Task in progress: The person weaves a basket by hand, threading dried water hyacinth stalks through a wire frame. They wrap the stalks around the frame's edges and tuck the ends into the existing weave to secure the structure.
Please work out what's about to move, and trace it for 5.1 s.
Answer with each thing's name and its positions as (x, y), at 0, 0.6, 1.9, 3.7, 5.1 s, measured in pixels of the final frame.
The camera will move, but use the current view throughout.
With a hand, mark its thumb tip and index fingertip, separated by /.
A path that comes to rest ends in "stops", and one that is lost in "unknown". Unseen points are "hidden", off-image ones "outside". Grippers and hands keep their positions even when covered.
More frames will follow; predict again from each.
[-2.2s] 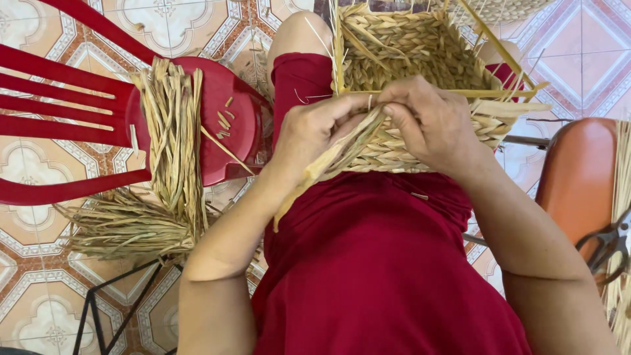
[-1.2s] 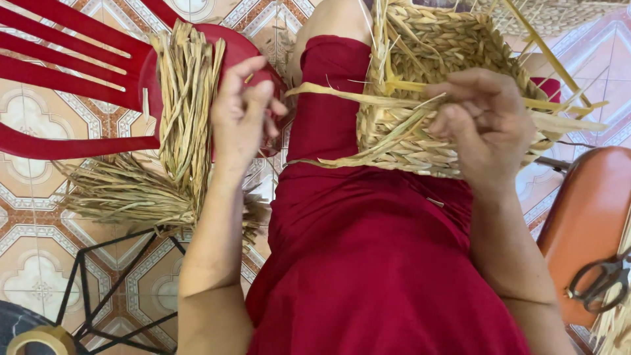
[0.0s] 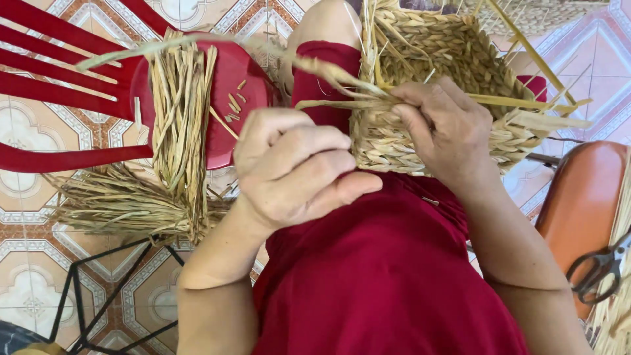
woven basket with yellow wire frame: (442, 91) (438, 89) (427, 88) (419, 81) (438, 81)
left hand: (382, 164)/(357, 146) (369, 97)/(371, 86) (327, 68)/(334, 59) (81, 38)/(92, 37) (365, 97)/(365, 86)
right hand: (393, 107)/(398, 96) (408, 100)/(412, 94) (508, 122)/(501, 126) (436, 114)/(445, 98) (396, 98)/(387, 59)

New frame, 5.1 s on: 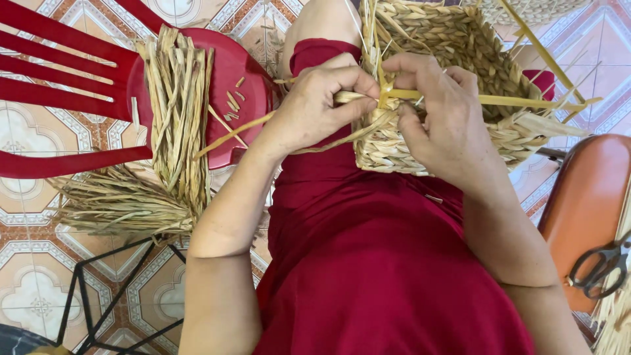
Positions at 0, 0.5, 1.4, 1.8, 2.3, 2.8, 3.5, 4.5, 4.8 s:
woven basket with yellow wire frame: (449, 89) (450, 88) (494, 78) (466, 107) (462, 75) (454, 77) (440, 79) stops
dried water hyacinth stalk: (271, 116) (286, 93) (421, 97) (448, 148) (431, 147) (518, 113) (469, 142) (472, 139) (458, 144)
left hand: (372, 105)/(372, 94) (368, 141)/(351, 126) (343, 6)/outside (347, 16)/(351, 23) (365, 30)/outside (506, 95)/(499, 80) (542, 85)/(540, 82) (470, 106)/(459, 100) (488, 107)/(493, 79)
right hand: (405, 107)/(396, 68) (405, 112)/(394, 71) (568, 73)/(603, 66) outside (576, 84)/(582, 82) (580, 95)/(599, 72) (558, 91)/(567, 92) (553, 86)/(562, 83) (551, 84)/(561, 80)

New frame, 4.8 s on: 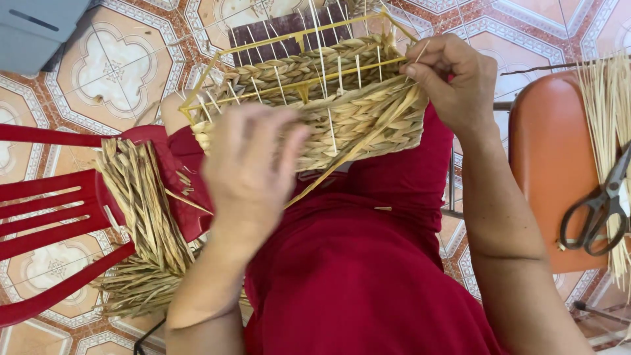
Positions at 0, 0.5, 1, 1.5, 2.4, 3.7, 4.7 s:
dried water hyacinth stalk: (355, 150) (390, 85) (324, 107) (369, 123) (274, 139) (314, 136) (341, 120)
left hand: (314, 137)/(297, 118) (379, 103)/(371, 90) (301, 60)/(341, 79) (377, 98)/(379, 91) (342, 110)/(334, 107) (297, 86)/(324, 83) (335, 103)/(328, 97)
right hand: (409, 62)/(415, 54) (432, 58)/(430, 47) (386, 85)/(395, 73) (394, 79)/(397, 68) (380, 86)/(381, 80) (370, 85)/(373, 78) (368, 76)/(371, 71)

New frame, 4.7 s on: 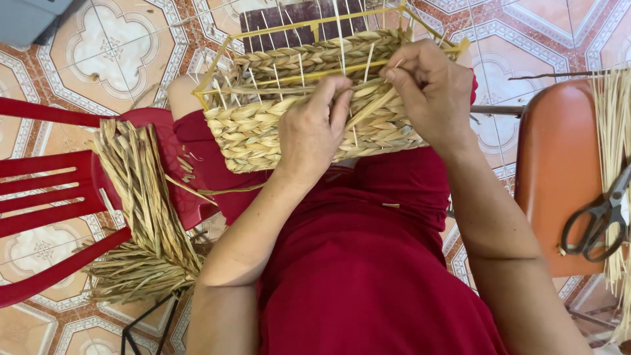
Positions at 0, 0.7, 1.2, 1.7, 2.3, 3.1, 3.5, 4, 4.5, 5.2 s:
dried water hyacinth stalk: (360, 113) (257, 189) (256, 35) (287, 76) (249, 79) (226, 66) (239, 74) (242, 80) (260, 91) (291, 140)
left hand: (355, 95)/(349, 89) (375, 102)/(369, 88) (367, 104)/(353, 87) (373, 104)/(378, 93) (331, 118)/(310, 106) (324, 120)/(310, 106) (354, 84)/(346, 90) (349, 101)/(339, 89) (319, 128)/(306, 120) (215, 174)/(200, 168)
right hand: (390, 70)/(394, 65) (413, 60)/(411, 54) (377, 76)/(383, 69) (384, 72)/(376, 66) (375, 73)/(381, 68) (353, 89)/(357, 80) (369, 79)/(373, 70) (360, 79)/(354, 74) (354, 84)/(355, 79) (349, 80)/(356, 76)

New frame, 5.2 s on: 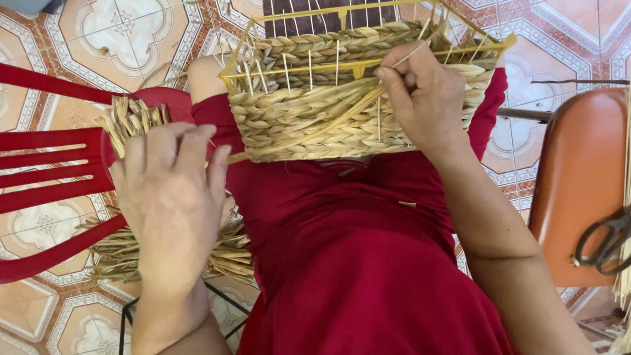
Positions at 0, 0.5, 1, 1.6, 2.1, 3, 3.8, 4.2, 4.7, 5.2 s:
dried water hyacinth stalk: (315, 128) (264, 142) (295, 47) (274, 21) (284, 110) (374, 80) (354, 80) (355, 81) (276, 177) (268, 129)
left hand: (242, 157)/(228, 150) (348, 109)/(355, 87) (356, 114)/(350, 88) (374, 76)/(365, 55) (379, 92)/(376, 83) (378, 99)/(371, 86) (352, 95)/(343, 83) (357, 90)/(345, 84) (190, 282)/(204, 262) (143, 163)/(154, 159)
right hand: (383, 69)/(392, 65) (400, 80)/(397, 69) (375, 78)/(382, 69) (389, 98)/(381, 81) unknown

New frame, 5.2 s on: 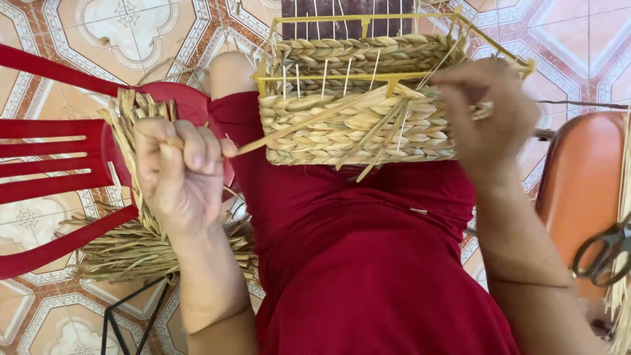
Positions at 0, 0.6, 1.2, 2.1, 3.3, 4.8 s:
woven basket with yellow wire frame: (383, 95) (383, 99) (389, 99) (386, 96) (380, 90) (397, 99)
dried water hyacinth stalk: (291, 128) (277, 115) (221, 127) (271, 167) (323, 131) (280, 162)
dried water hyacinth stalk: hidden hidden hidden hidden (161, 131) (283, 128)
left hand: (166, 154)/(175, 150) (387, 148)/(349, 119) (367, 115)/(343, 98) (348, 105)/(345, 89) (161, 142)/(154, 143) (378, 98)/(373, 90)
right hand: (460, 73)/(462, 72) (437, 81)/(431, 73) (382, 88)/(382, 78) (380, 94)/(378, 82) (441, 105)/(441, 102) (399, 102)/(408, 100)

